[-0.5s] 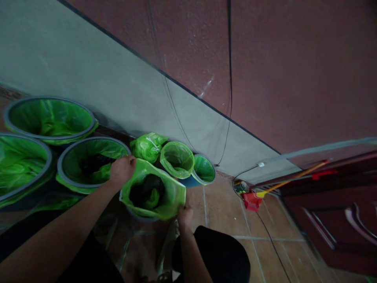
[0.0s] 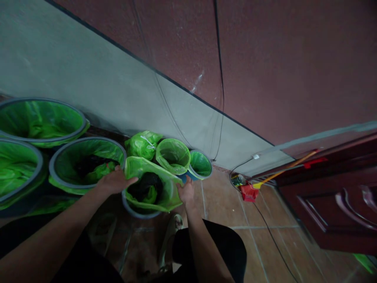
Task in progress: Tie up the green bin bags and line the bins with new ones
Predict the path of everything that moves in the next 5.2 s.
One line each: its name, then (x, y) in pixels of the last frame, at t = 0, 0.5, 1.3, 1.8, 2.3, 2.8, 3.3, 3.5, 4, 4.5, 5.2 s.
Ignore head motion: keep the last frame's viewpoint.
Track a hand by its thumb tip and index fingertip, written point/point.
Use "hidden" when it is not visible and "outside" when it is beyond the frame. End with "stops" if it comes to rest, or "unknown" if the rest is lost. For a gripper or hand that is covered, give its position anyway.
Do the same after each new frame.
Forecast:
filled green drawstring bin bag: (151, 187) (151, 187) (139, 197) (144, 193) (145, 194) (143, 197) (143, 195) stops
left hand: (137, 178)/(121, 172) (126, 183)/(125, 187) (156, 163)/(159, 161) (155, 179)/(152, 185) (155, 174)/(154, 179) (160, 184)/(156, 189) (161, 182)/(158, 190) (160, 180)/(156, 188) (153, 185)/(158, 187) unknown
right hand: (179, 184)/(186, 176) (185, 176)/(183, 179) (141, 179)/(143, 186) (172, 162)/(171, 164) (164, 203)/(165, 204) (160, 187)/(157, 192) (175, 162)/(177, 154) (160, 185)/(159, 182) (160, 182)/(156, 180) (154, 184)/(154, 183) (168, 179)/(167, 185)

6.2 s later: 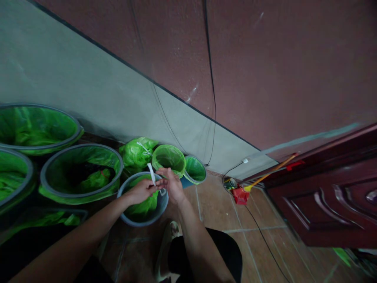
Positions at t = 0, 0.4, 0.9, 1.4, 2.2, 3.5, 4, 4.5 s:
filled green drawstring bin bag: (142, 203) (141, 204) (142, 203) (142, 203) (142, 204) (148, 192) (120, 164) (97, 141)
left hand: (160, 188)/(157, 194) (158, 188)/(157, 193) (152, 190)/(153, 191) (152, 187)/(156, 186) (148, 188)/(148, 192) (146, 160)/(147, 165) unknown
right hand: (166, 169)/(157, 173) (157, 189)/(154, 190) (154, 197)/(152, 198) (157, 184)/(152, 186) (163, 191)/(160, 192) (171, 172)/(180, 165) (154, 146)/(152, 147) (139, 170)/(140, 168)

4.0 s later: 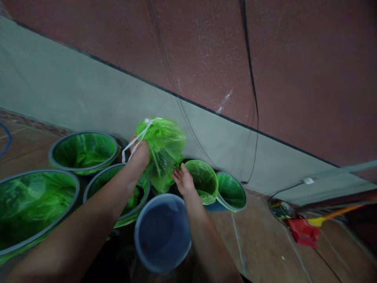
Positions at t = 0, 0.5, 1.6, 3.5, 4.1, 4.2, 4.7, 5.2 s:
filled green drawstring bin bag: (150, 181) (132, 156) stops
empty green bin bag: hidden hidden hidden (130, 179) (160, 187) (181, 206) (313, 282) outside
right hand: (182, 165)/(179, 166) (167, 190)/(168, 187) (151, 229)/(148, 228) (184, 161)/(182, 162) (206, 191)/(205, 195) (200, 202)/(197, 208) outside outside

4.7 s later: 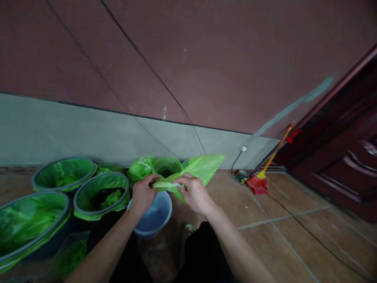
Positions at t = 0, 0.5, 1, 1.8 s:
empty green bin bag: (188, 175) (185, 194) (191, 189) (174, 189)
right hand: (180, 187)/(170, 185) (216, 187)/(211, 185) (229, 186)/(224, 184) (231, 214)/(225, 204)

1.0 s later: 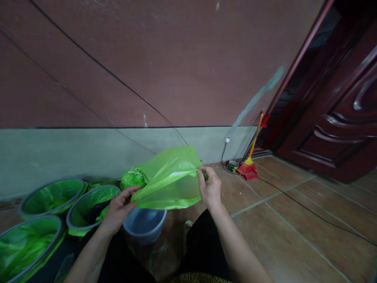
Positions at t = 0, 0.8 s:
empty green bin bag: (170, 181) (158, 186)
left hand: (139, 201)/(140, 188) (109, 194)/(111, 185)
right hand: (200, 171)/(196, 171) (211, 197)/(206, 189)

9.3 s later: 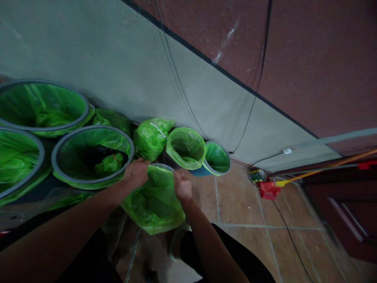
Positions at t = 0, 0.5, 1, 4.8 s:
empty green bin bag: (154, 200) (154, 201) (154, 201) (165, 189)
left hand: (145, 172)/(150, 166) (155, 165)/(157, 167) (160, 166)/(161, 169) (136, 208)/(134, 206)

